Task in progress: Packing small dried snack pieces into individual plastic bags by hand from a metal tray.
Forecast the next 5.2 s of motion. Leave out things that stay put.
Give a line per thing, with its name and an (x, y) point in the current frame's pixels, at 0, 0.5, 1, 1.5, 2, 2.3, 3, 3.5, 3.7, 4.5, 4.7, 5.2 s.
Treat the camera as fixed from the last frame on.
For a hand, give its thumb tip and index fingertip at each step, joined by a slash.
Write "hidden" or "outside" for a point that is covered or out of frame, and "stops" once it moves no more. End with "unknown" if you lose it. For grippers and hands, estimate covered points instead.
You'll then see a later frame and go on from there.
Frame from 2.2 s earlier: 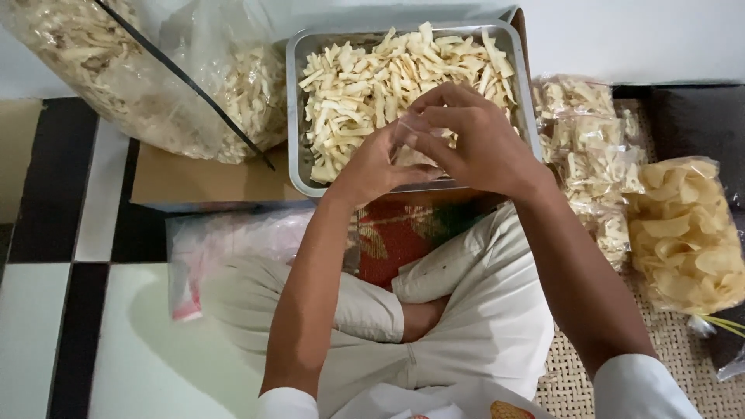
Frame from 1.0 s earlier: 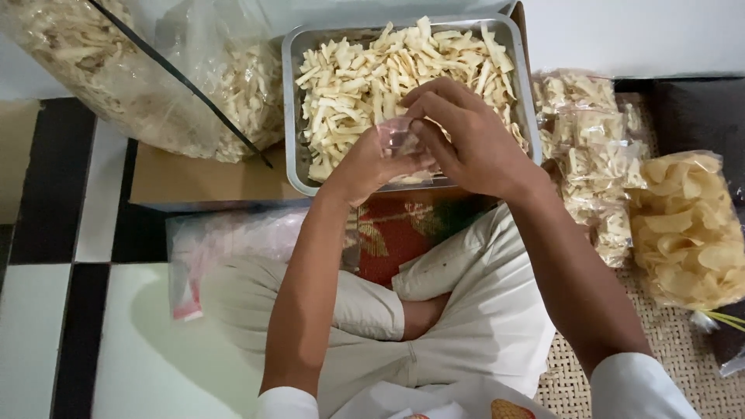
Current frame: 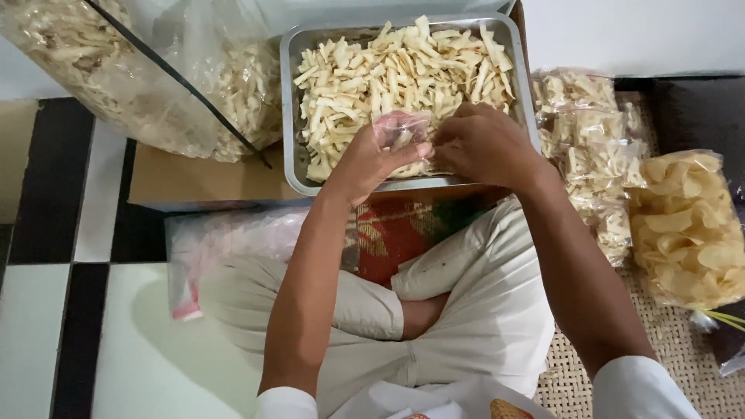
handful of pale snack strips: hidden (466, 120) (462, 105) (439, 111) (427, 115) (431, 112) (438, 106) (412, 118) stops
left hand: (429, 150)/(426, 132) (425, 148)/(427, 129) (422, 147)/(427, 127) (421, 132)/(428, 124) (422, 144)/(419, 130) (418, 129)/(426, 122) (428, 151)/(422, 130) (429, 153)/(419, 124) (427, 150)/(422, 123) (418, 144)/(408, 126) (425, 146)/(413, 130) (428, 153)/(418, 144)
right hand: (440, 153)/(440, 146) (442, 117)/(443, 118) (452, 100)/(452, 96) (446, 95)/(450, 87) (432, 106)/(433, 92) (443, 94)/(441, 82) (443, 106)/(441, 97) (425, 114)/(423, 96) (427, 119)/(425, 99) (430, 117)/(436, 96) stops

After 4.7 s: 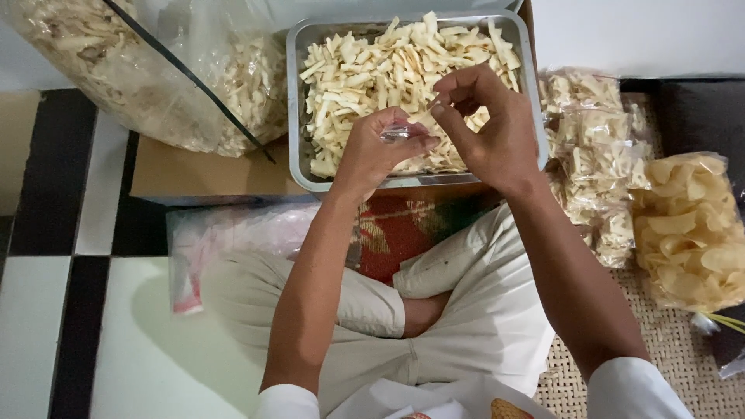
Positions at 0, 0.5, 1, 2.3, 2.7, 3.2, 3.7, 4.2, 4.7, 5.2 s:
left hand: (430, 145)/(418, 128) (432, 152)/(422, 142) (435, 152)/(424, 135) (437, 183)/(444, 135) (431, 159)/(425, 137) (430, 158)/(434, 132) (432, 145)/(427, 133) stops
right hand: (439, 112)/(442, 93) (436, 110)/(439, 96) (433, 126)/(433, 105) (414, 136)/(408, 140) (412, 141)/(416, 145) (405, 138)/(397, 129) (450, 125)/(450, 115) (467, 157)/(467, 150) (465, 159)/(464, 157) (463, 118)/(460, 110)

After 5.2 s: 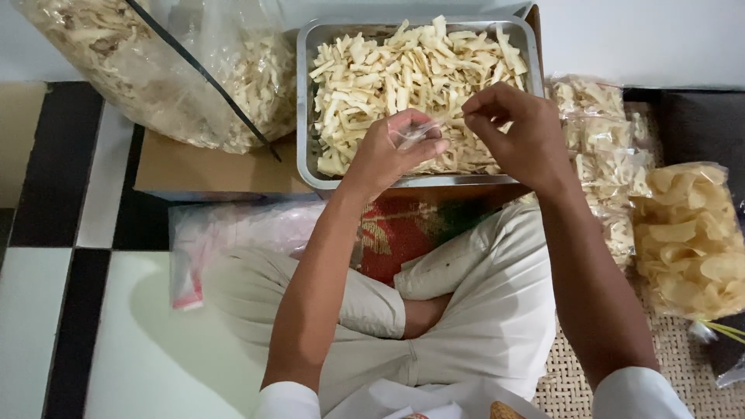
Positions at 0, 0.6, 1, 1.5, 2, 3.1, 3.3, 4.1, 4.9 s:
thin pale snack strip: (455, 118) (427, 107) (410, 129) hidden hidden hidden hidden hidden hidden
wide pale snack strip: hidden hidden hidden hidden hidden (426, 122) (420, 124) (419, 133) (414, 136)
right hand: (470, 120)/(467, 112) (445, 107)/(448, 95) (428, 124)/(425, 105) (455, 107)/(451, 96) (452, 150)/(451, 145) (438, 132)/(434, 122) (439, 132)/(430, 121) (443, 131)/(435, 123) (433, 127)/(426, 114)

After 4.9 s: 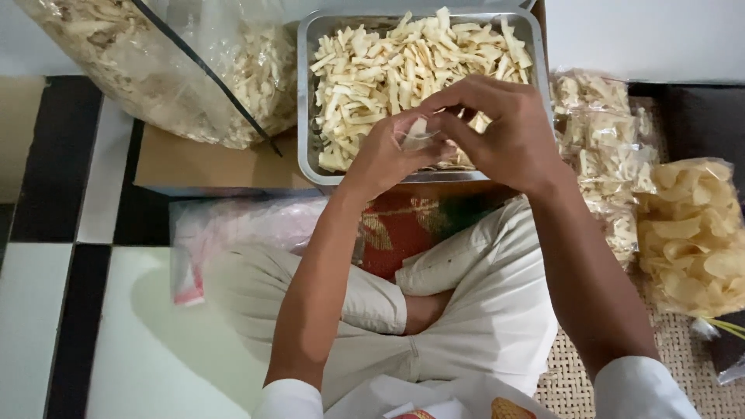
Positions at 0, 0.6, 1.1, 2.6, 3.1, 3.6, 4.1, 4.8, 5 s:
left hand: (449, 155)/(444, 130) (447, 154)/(442, 135) (444, 150)/(444, 130) (443, 153)/(446, 123) (439, 153)/(443, 131) (442, 146)/(435, 117) (430, 115)/(427, 111) (425, 110)/(421, 112) (424, 112)/(422, 111)
right hand: (437, 121)/(430, 107) (454, 139)/(463, 140) (477, 103)/(475, 100) (455, 125)/(426, 117) (446, 134)/(435, 130) (437, 123)/(444, 123) (458, 119)/(461, 111) (443, 123)/(453, 118) (443, 121)/(449, 122)

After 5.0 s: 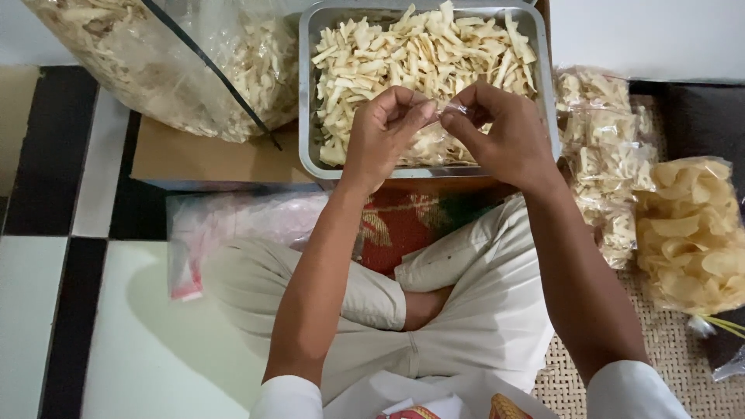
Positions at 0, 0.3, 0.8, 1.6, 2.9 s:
small clear zip bag: (434, 135) (435, 136) (435, 136) (437, 132) (466, 129)
right hand: (446, 117)/(452, 119) (443, 123)/(448, 118) (445, 120)/(448, 122) (441, 135)/(448, 122) (461, 147)/(475, 158)

